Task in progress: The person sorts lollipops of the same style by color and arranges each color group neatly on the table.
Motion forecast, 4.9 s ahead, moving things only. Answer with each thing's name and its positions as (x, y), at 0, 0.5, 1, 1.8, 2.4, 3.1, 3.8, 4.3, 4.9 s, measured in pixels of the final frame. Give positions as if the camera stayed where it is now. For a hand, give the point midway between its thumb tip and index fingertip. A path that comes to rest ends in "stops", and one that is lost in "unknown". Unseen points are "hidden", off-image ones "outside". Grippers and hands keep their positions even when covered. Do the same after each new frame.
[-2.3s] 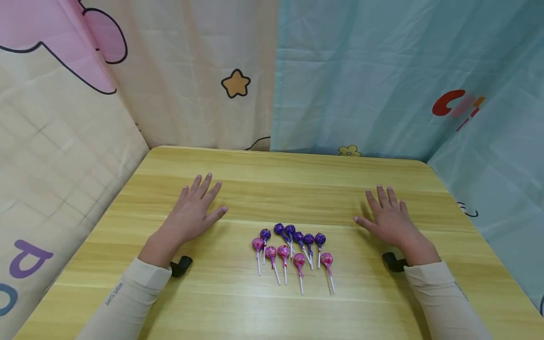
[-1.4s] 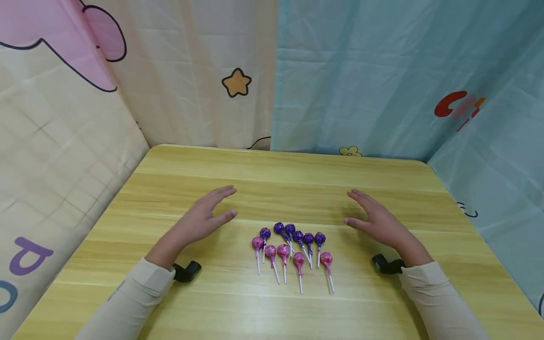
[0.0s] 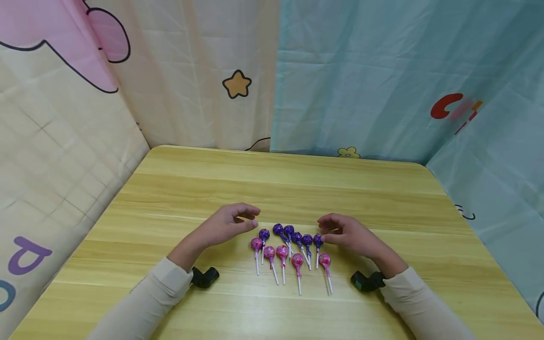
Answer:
purple lollipop: (264, 241) (264, 241) (264, 241) (264, 241) (264, 241) (265, 239) (262, 221) (260, 206) (255, 183)
left hand: (256, 219) (259, 223) (262, 227) (266, 234) (266, 235) (266, 233) (261, 214) (257, 198) (252, 175)

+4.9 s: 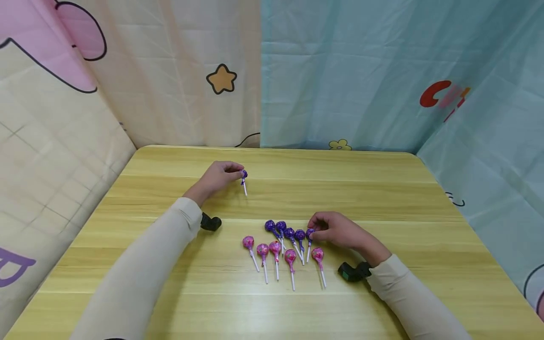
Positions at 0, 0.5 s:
purple lollipop: (244, 180) (238, 170)
left hand: (241, 172) (234, 162)

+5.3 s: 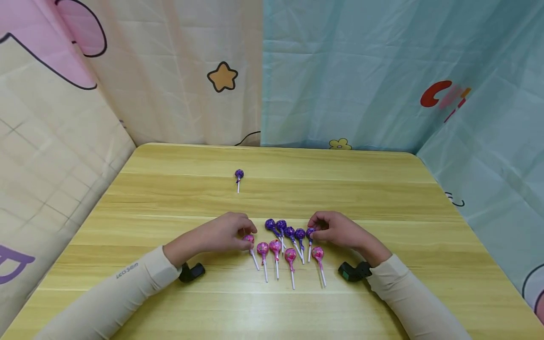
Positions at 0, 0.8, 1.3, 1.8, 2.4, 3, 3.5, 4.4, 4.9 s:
purple lollipop: (310, 241) (310, 241) (310, 241) (310, 241) (313, 239) (310, 212) (297, 190) (260, 179) (252, 178)
right hand: (309, 235) (309, 234) (309, 235) (309, 235) (311, 231) (307, 204) (294, 184) (258, 170) (250, 170)

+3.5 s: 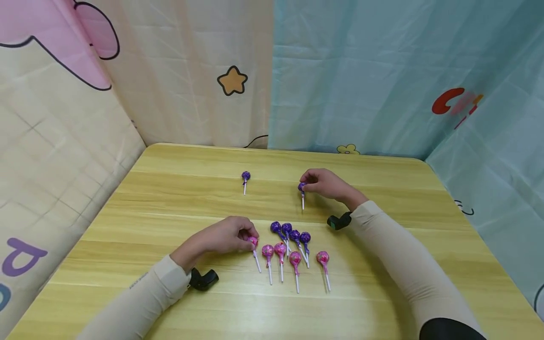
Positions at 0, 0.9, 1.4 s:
purple lollipop: (303, 194) (266, 181) (258, 180)
right hand: (300, 187) (265, 173) (257, 173)

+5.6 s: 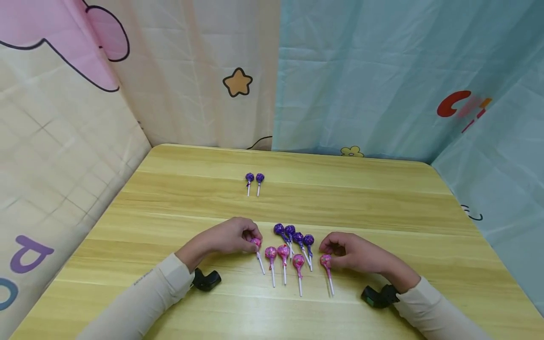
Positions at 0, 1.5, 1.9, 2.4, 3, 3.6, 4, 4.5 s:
pink lollipop: (258, 252) (243, 212) stops
left hand: (256, 249) (244, 206) (246, 204) (245, 205) (246, 204) (246, 199) (250, 197) (262, 207)

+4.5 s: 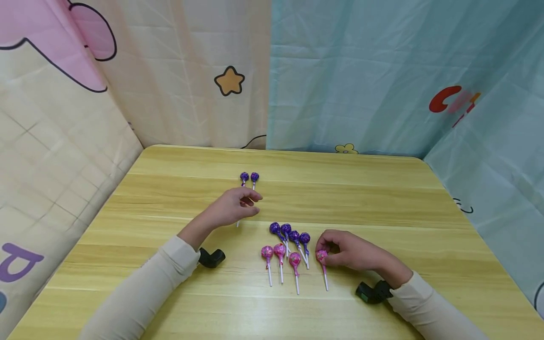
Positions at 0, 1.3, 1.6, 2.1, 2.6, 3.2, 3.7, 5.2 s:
pink lollipop: (324, 266) (323, 264) (319, 256) (307, 218) (277, 189) (259, 190) (254, 196) (253, 205)
left hand: (258, 206) (274, 230) stops
right hand: (317, 259) (317, 257) (314, 248) (302, 211) (274, 183) (254, 183) (251, 193) (251, 203)

